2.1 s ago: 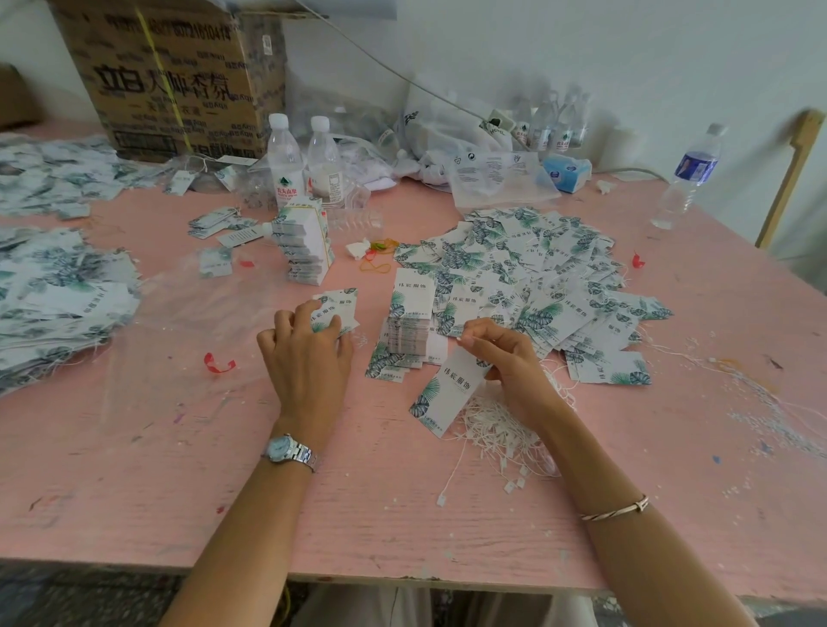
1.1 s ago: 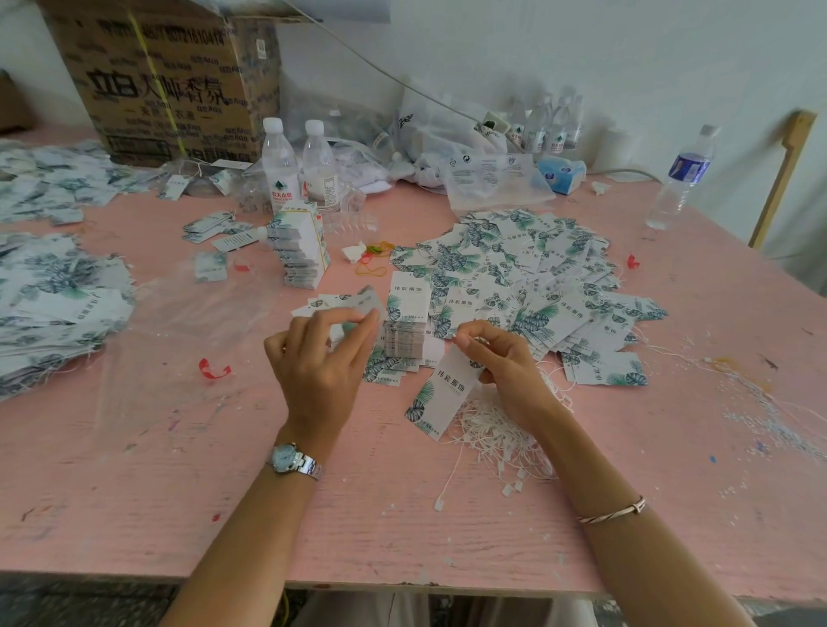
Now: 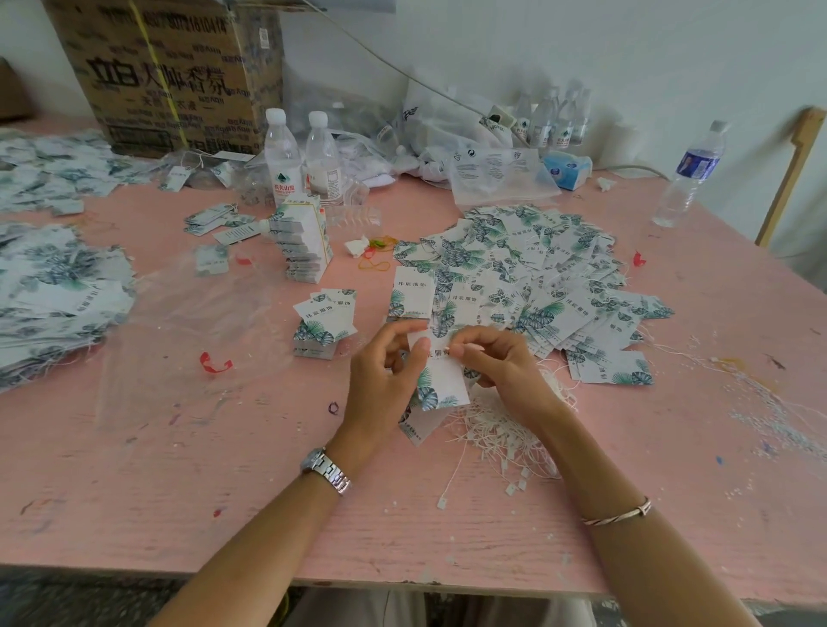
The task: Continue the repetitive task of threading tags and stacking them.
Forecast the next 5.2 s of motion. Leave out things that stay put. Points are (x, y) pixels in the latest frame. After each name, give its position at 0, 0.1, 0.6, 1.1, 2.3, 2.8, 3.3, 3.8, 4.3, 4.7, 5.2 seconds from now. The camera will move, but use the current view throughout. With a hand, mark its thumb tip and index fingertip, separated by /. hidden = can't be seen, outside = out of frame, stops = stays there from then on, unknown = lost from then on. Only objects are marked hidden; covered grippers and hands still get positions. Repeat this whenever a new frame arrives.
leaf-print paper tag: (426, 419) (428, 419) (421, 420) (418, 418) (425, 399) (429, 401) (424, 409) (424, 409) (427, 412) (423, 418) (422, 419)
leaf-print paper tag: (438, 371) (438, 371) (449, 379) (440, 382) (427, 394) (430, 396) (425, 405) (426, 405) (428, 409) (424, 415) (424, 415)
white tag string: (448, 349) (457, 336) (450, 331) (442, 339) (446, 334) (448, 341) (443, 346) (442, 344) (445, 349) (445, 359) (445, 358)
left hand: (427, 337)/(428, 323) (426, 338)/(430, 323) (445, 344)/(445, 329) (437, 345)/(433, 335) (428, 340)/(435, 331) (435, 346)/(434, 341) (434, 347)/(437, 342) (435, 347)/(436, 344) (441, 353)/(441, 353) (442, 362)/(440, 363) (441, 358)/(439, 360)
right hand: (449, 346)/(449, 352) (460, 336)/(459, 342) (460, 337)/(450, 338) (452, 354)/(444, 349) (467, 335)/(463, 319) (460, 341)/(455, 329) (450, 348)/(447, 336) (449, 345)/(447, 339) (452, 350)/(445, 342) (449, 355)/(445, 352) (448, 355)/(444, 353)

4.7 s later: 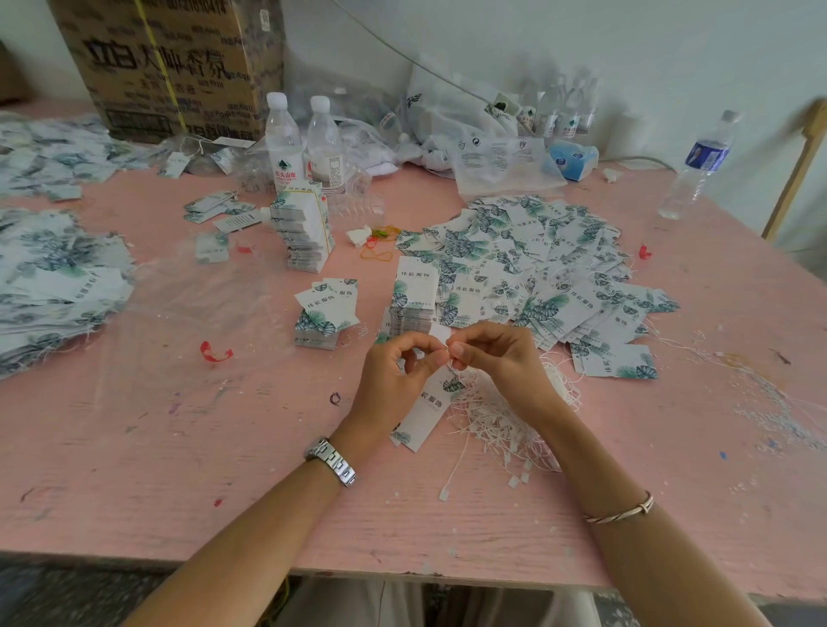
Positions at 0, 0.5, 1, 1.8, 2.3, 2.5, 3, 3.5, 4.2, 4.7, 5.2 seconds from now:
leaf-print paper tag: (425, 410) (424, 410) (429, 407) (442, 396) (454, 348) (500, 303) hidden hidden hidden hidden hidden
leaf-print paper tag: (428, 407) (430, 405) (429, 401) (448, 351) (445, 333) (501, 291) (574, 314) stops
white tag string: (448, 350) (448, 350) (472, 320) (482, 317) hidden hidden hidden hidden hidden hidden hidden
white tag string: hidden hidden hidden hidden hidden hidden hidden (471, 372) (469, 334) (474, 317) (465, 323)
left hand: (446, 354)/(443, 354) (444, 350)/(443, 351) (442, 338)/(445, 325) (436, 331)/(428, 314) (422, 321)/(411, 315) (427, 327)/(422, 323) (464, 373)/(460, 363) (464, 372)/(464, 363) (447, 344)/(448, 342) (414, 312)/(422, 324) (418, 317)/(425, 330)
right hand: (452, 347)/(448, 344) (451, 347)/(447, 344) (483, 318)/(477, 307) (485, 322)/(482, 308) (463, 329)/(471, 320) (519, 306)/(511, 298) (573, 322)/(587, 312) (525, 310)/(523, 302) (495, 314)/(497, 332) (525, 307)/(513, 315) (500, 328)/(496, 334)

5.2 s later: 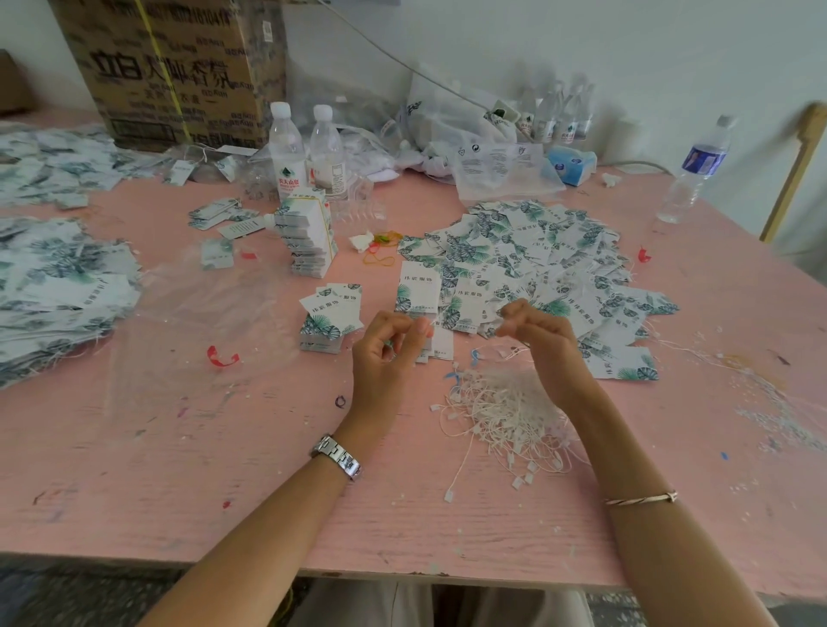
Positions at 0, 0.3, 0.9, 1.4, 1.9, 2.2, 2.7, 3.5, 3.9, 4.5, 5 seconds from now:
leaf-print paper tag: (419, 287) (419, 287) (419, 287) (419, 287) (419, 287) (420, 287) (421, 292) (461, 345) (432, 364) (445, 377) (446, 382)
white tag string: (468, 326) (482, 319) (458, 362) (450, 353) (460, 333) (468, 325) (475, 320) (471, 330) (445, 354) (460, 329) (453, 335)
left hand: (422, 320)/(428, 334) (423, 320)/(431, 337) (450, 342)/(455, 355) (443, 343)/(436, 360) (405, 318)/(405, 289) (398, 319)/(404, 298) (404, 308)/(407, 305) (433, 325)/(421, 293) (426, 325)/(413, 294) (443, 335)/(441, 316) (445, 341)/(444, 331)
right hand: (502, 331)/(498, 337) (529, 297)/(528, 313) (496, 313)/(490, 311) (448, 353)/(447, 352) (463, 333)/(459, 338) (470, 328)/(469, 332) (475, 321)/(478, 325) (475, 327)/(474, 331) (448, 347)/(446, 352) (468, 334)/(460, 322) (466, 346)/(450, 329)

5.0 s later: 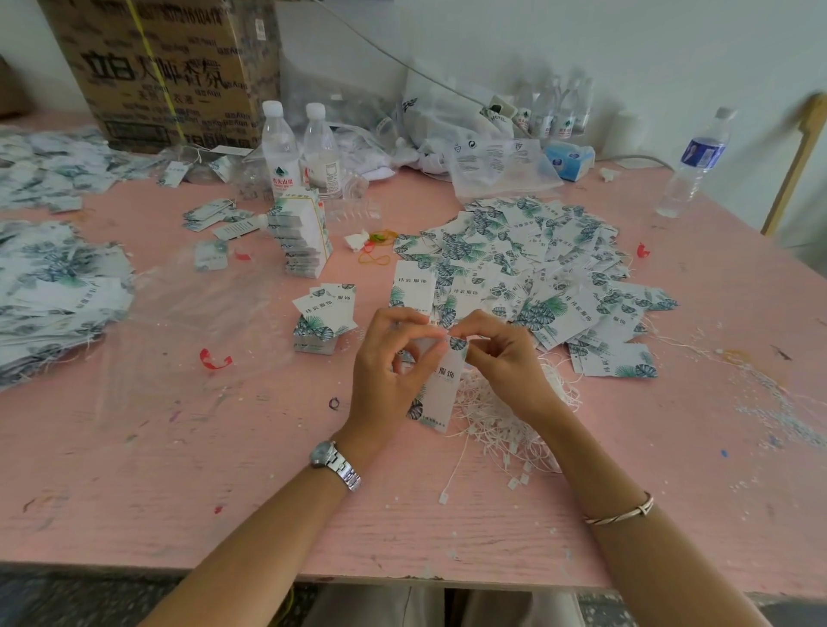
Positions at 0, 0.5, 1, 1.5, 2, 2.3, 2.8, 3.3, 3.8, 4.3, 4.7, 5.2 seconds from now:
leaf-print paper tag: (439, 383) (434, 380) (439, 390) (443, 390) (449, 383) (451, 387) (434, 416) (451, 406) (433, 416) (431, 418) (430, 417) (439, 396)
leaf-print paper tag: (324, 310) (324, 310) (324, 310) (328, 308) (336, 294) (430, 336) (446, 370) (437, 361) (446, 372) (445, 374) (444, 377) (439, 384)
white tag string: (447, 335) (439, 330) (445, 337) (456, 337) (458, 332) (457, 331) (446, 352) (467, 326) (454, 324) (453, 324) (451, 326) (447, 337)
left hand: (439, 341)/(438, 330) (433, 335)/(424, 333) (435, 333)/(428, 331) (353, 331)/(333, 316) (342, 302)/(343, 289) (434, 339)/(435, 333) (422, 332)/(413, 297) (423, 329)/(424, 310) (440, 335)/(438, 315) (440, 336)/(438, 316) (445, 342)/(443, 322) (439, 345)/(435, 338)
right hand: (461, 345)/(444, 329) (461, 323)/(440, 326) (448, 340)/(444, 344) (456, 336)/(462, 345) (459, 331)/(463, 341) (457, 327)/(460, 339) (450, 351)/(450, 356) (470, 322)/(472, 330) (463, 335)/(453, 331) (463, 334)/(454, 334) (460, 338)/(452, 337) (451, 340)/(449, 342)

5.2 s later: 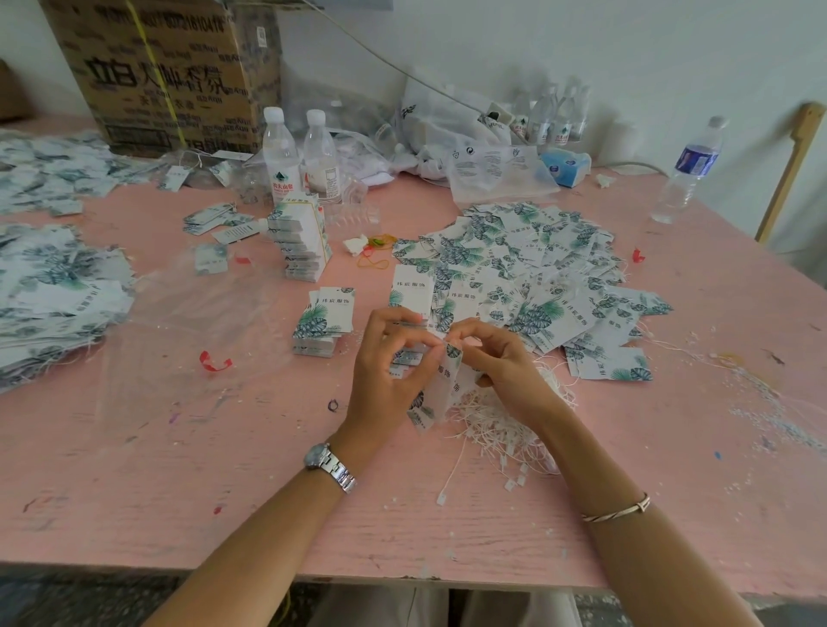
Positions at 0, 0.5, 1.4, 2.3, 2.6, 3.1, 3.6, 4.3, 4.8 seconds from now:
leaf-print paper tag: (437, 398) (440, 384) (423, 395) (427, 382) (434, 378) hidden hidden hidden hidden
leaf-print paper tag: (437, 385) (439, 377) (422, 390) (427, 374) (435, 369) (435, 376) (439, 383) stops
white tag string: (445, 340) (452, 340) (441, 337) (443, 335) (450, 333) (446, 346) (446, 353) stops
left hand: (437, 348)/(433, 341) (419, 341)/(416, 346) (410, 327)/(413, 323) (427, 343)/(428, 340) (435, 345)/(435, 342) (437, 352)/(435, 350) (443, 357)/(438, 358) stops
right hand: (448, 343)/(447, 345) (479, 344)/(466, 329) (468, 339)/(463, 342) (459, 332)/(455, 327) (466, 330)/(455, 318) (451, 343)/(446, 343) (449, 351)/(447, 354) stops

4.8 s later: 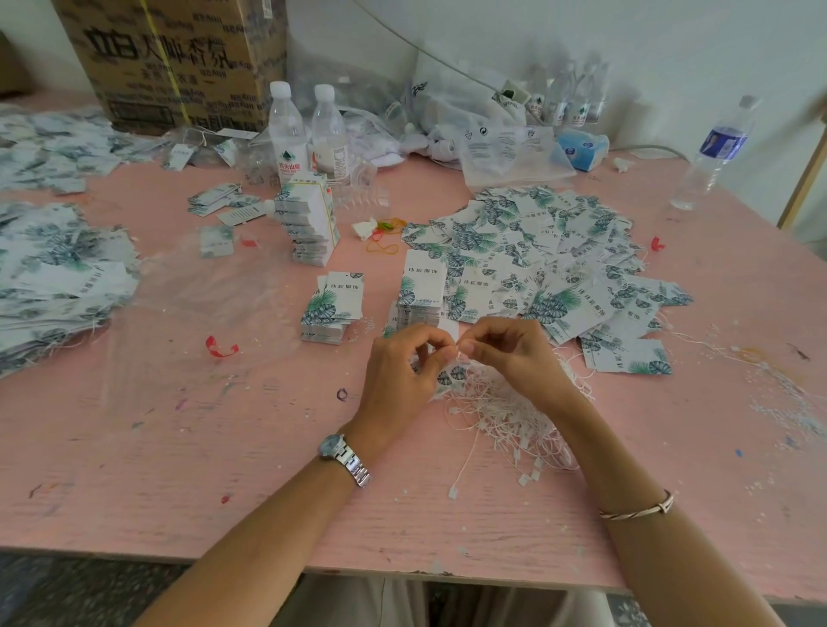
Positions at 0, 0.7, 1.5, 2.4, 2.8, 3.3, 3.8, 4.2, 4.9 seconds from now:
leaf-print paper tag: hidden (448, 386) (449, 393) (574, 296) hidden hidden hidden hidden hidden
leaf-print paper tag: (451, 376) (453, 365) (453, 346) (580, 283) (582, 312) stops
white tag string: (457, 346) (493, 310) (489, 309) hidden hidden hidden hidden hidden hidden
white tag string: hidden hidden hidden hidden hidden hidden (454, 356) (459, 330) (505, 317)
left hand: (454, 347)/(449, 348) (439, 337)/(462, 322) (442, 327)/(438, 322) (424, 317)/(428, 323) (434, 318)/(444, 323) (446, 336)/(441, 352) (442, 335)/(445, 332) (461, 332)/(468, 329) (454, 326)/(455, 331)
right hand: (459, 345)/(458, 347) (501, 307)/(502, 311) (496, 310)/(492, 302) (582, 292)/(580, 283) (585, 317)/(593, 309) (455, 350)/(458, 345) (456, 348)/(460, 347) (463, 325)/(464, 323) (556, 295)/(558, 294)

